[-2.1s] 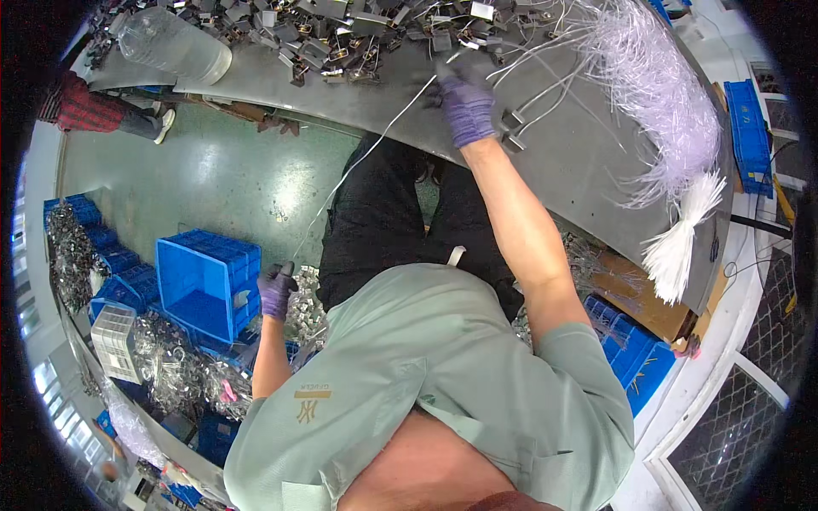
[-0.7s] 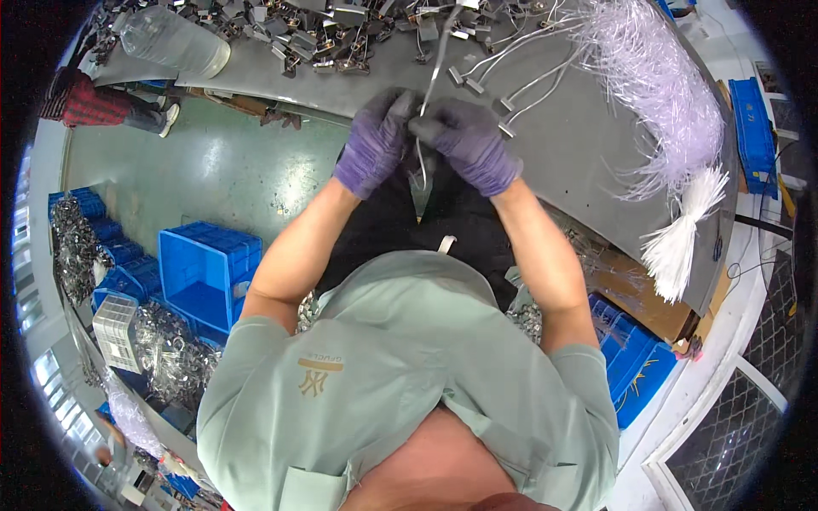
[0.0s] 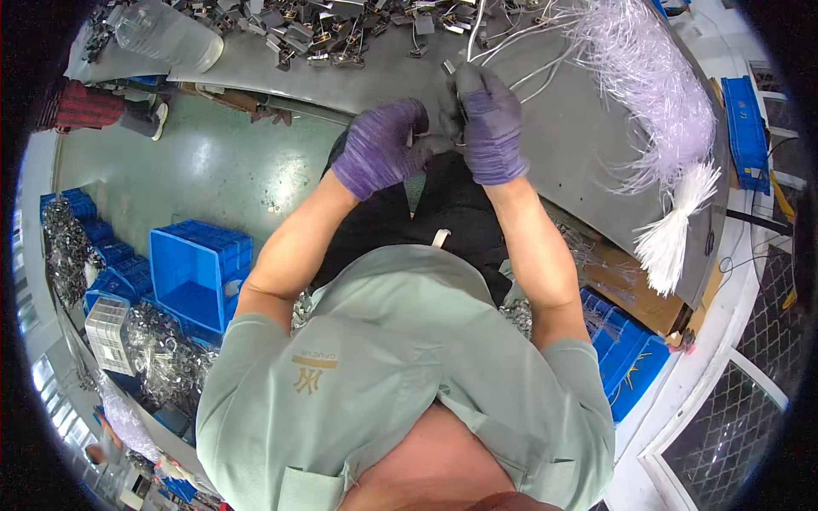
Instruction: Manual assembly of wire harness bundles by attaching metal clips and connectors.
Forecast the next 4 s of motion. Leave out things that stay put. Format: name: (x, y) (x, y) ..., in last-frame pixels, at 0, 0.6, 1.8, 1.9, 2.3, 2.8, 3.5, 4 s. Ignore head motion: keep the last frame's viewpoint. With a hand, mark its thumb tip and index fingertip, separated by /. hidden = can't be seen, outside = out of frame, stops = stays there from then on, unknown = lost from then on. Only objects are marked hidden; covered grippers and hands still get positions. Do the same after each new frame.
white wire with grey connector: (470, 54) (489, 49) (516, 58) (511, 61) (486, 51) (491, 46) (489, 50) hidden
left hand: (445, 148)/(419, 127) (423, 119)/(425, 161) (395, 120)/(401, 172) (391, 115)/(402, 168) (390, 100)/(409, 155) (410, 84)/(436, 124) (429, 30)/(422, 7) (375, 52)/(366, 38)
right hand: (459, 73)/(450, 82) (477, 46)/(470, 41) (490, 60)/(479, 68) (477, 64)/(472, 73) (428, 103)/(427, 115) (429, 93)/(436, 108) (577, 97)/(574, 103) (621, 112)/(625, 116)

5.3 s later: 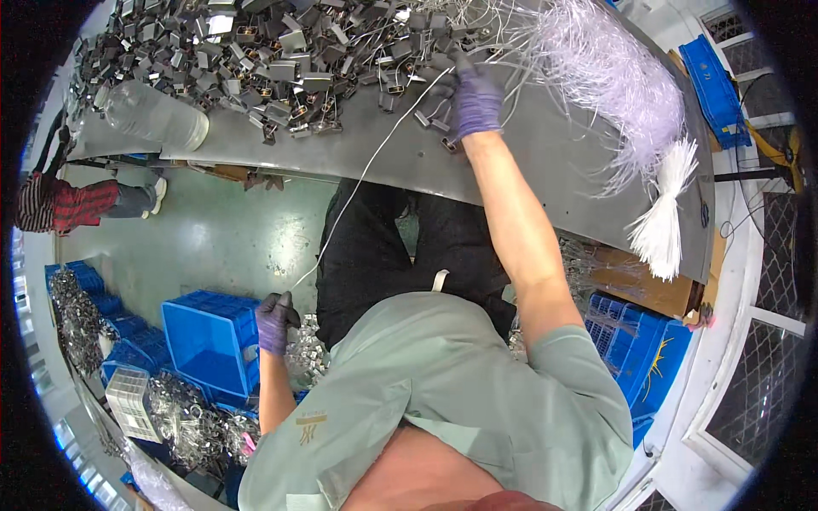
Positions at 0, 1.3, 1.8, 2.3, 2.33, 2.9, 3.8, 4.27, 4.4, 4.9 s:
white wire with grey connector: (373, 156) (409, 136) (486, 101) (500, 98) (500, 98) hidden hidden hidden hidden hidden
white wire with grey connector: hidden hidden hidden (401, 47) (401, 51) (356, 175) (398, 141) (416, 119) (429, 106) (465, 84)
left hand: (289, 295)/(288, 311) (358, 207)/(369, 218) (429, 110)/(411, 89) (402, 90)/(395, 76) (399, 96)/(389, 78) (289, 292)/(296, 304) (322, 229)/(326, 245) (368, 182)/(367, 177) (384, 158)/(379, 142) (391, 103)/(396, 86)
right hand: (458, 57)/(454, 57) (400, 153)/(400, 152) (468, 113)/(465, 108) (507, 90)/(512, 84) (495, 93)/(499, 87) (411, 91)/(408, 84) (395, 140)/(402, 135) (382, 168)/(388, 159) (386, 161)/(390, 163) (595, 171)/(599, 178)

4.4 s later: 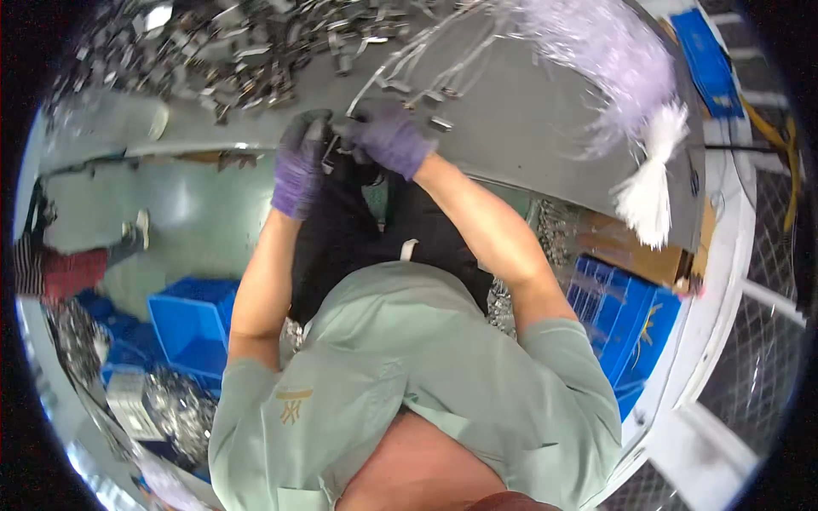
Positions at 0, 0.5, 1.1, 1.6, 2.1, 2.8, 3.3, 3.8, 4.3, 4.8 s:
white wire with grey connector: (383, 66) (428, 42) (428, 42) hidden hidden hidden hidden hidden hidden hidden
white wire with grey connector: hidden hidden (332, 34) (339, 70) (326, 145) (332, 140) (360, 97) (368, 61) (423, 51) hidden
clear plastic sleeve: hidden hidden (593, 146) (538, 73) (482, 102) (522, 86) hidden hidden hidden hidden
left hand: (333, 127)/(330, 109) (350, 68)/(355, 50) (337, 78)/(334, 60) (313, 158)/(309, 134) (285, 284)/(283, 264) (266, 292)/(264, 280) (296, 217)/(305, 209) (336, 105)/(335, 95) (349, 68)/(323, 60) (304, 101)/(302, 87)
right hand: (340, 129)/(347, 130) (577, 132)/(581, 139) (569, 165)/(564, 169) (490, 126)/(497, 117) (344, 121)/(342, 115) (417, 40)/(414, 36) (358, 90)/(358, 95) (337, 125)/(345, 126) (569, 144)/(578, 152) (542, 173)/(541, 173)

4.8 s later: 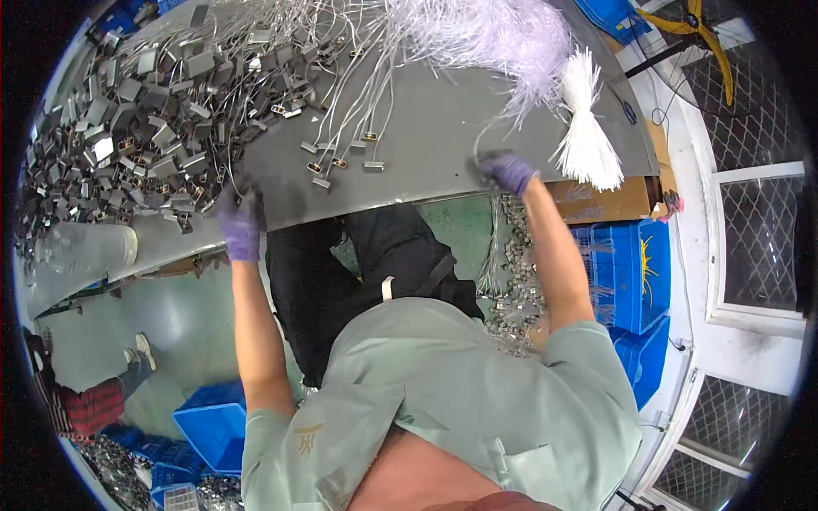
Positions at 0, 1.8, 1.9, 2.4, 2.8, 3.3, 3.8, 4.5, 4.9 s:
white wire with grey connector: (231, 143) (282, 214) (283, 214) (286, 212) (295, 192) (293, 175) (323, 121) (351, 105) hidden
clear plastic sleeve: (492, 123) (421, 77) (421, 74) (403, 59) hidden hidden hidden hidden hidden
left hand: (250, 190)/(244, 177) (264, 358)/(282, 369) (264, 358)/(282, 370) (262, 359)/(280, 370) (274, 342)/(289, 351) (284, 280)/(294, 284) (272, 209)/(289, 205) (270, 110)/(265, 91) (276, 147)/(262, 135)
right hand: (480, 171)/(480, 172) (325, 80)/(326, 78) (330, 75)/(332, 72) (351, 64)/(346, 64) (301, 135)/(301, 128) (274, 212)/(279, 214) (292, 199)/(296, 196) (501, 103)/(513, 102) (508, 130)/(514, 133)

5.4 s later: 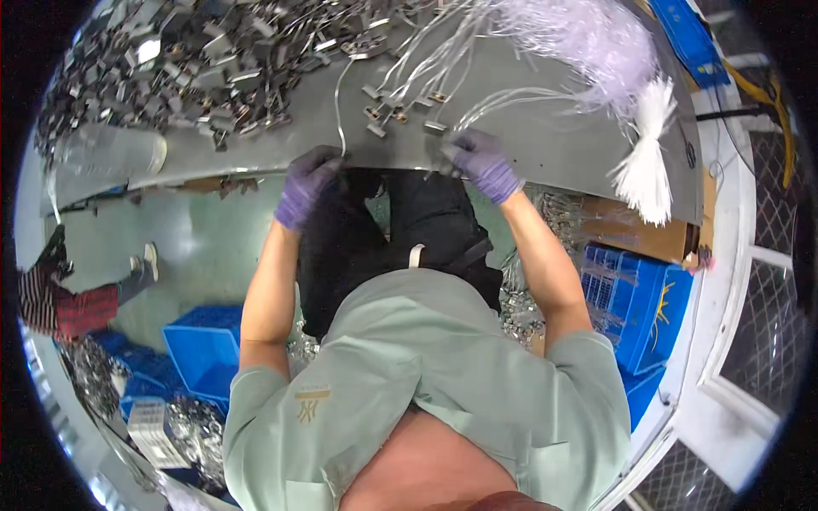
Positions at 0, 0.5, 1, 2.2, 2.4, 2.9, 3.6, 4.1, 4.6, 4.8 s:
white wire with grey connector: (340, 79) (347, 92) (325, 141) (327, 163) (330, 130) (326, 114) (350, 81) (412, 50) (425, 57) hidden
white wire with grey connector: hidden hidden hidden hidden hidden hidden hidden hidden (339, 58) (328, 90)
small bunch of clear plastic sleeves: (524, 93) (417, 96) (422, 74) (499, 70) stops
left hand: (342, 162)/(345, 155) (366, 167)/(361, 167) (307, 266)/(308, 277) (297, 304)/(297, 283) (308, 283)/(308, 254) (325, 248)/(322, 209) (290, 160)/(298, 149) (376, 75)/(354, 59) (349, 88)/(338, 73) (316, 182)/(311, 157)
right hand: (442, 147)/(441, 150) (366, 149)/(370, 152) (346, 106)/(348, 104) (378, 49)/(372, 52) (337, 96)/(339, 87) (316, 128)/(312, 137) (328, 126)/(338, 130) (410, 64)/(415, 70) (447, 53)/(451, 51) (355, 114)/(350, 116)

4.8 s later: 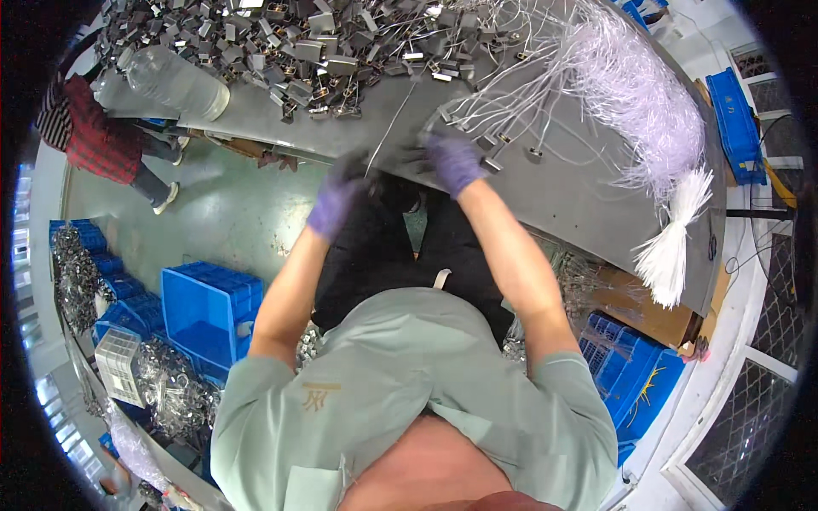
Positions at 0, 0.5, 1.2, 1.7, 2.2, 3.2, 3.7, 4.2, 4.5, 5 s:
white wire with grey connector: (406, 100) (375, 160) (388, 153) (410, 146) (408, 139) (509, 89) hidden hidden hidden hidden
white wire with grey connector: hidden hidden hidden hidden hidden (446, 26) (386, 141) (386, 154) (390, 154) (417, 134)
left hand: (369, 182)/(370, 157) (289, 290)/(288, 301) (308, 274)/(308, 286) (321, 270)/(320, 281) (331, 242)/(339, 254) (420, 72)/(430, 58) (322, 253)/(319, 263) (295, 282)/(294, 297) (295, 281)/(293, 297) (315, 249)/(318, 269)
right hand: (424, 130)/(417, 130) (427, 94)/(431, 87) (414, 110)/(414, 113) (450, 97)/(446, 93) (421, 128)/(418, 120) (500, 138)/(485, 131) (411, 107)/(411, 102) (471, 77)/(466, 72) (478, 78)/(472, 74) (437, 108)/(439, 112)

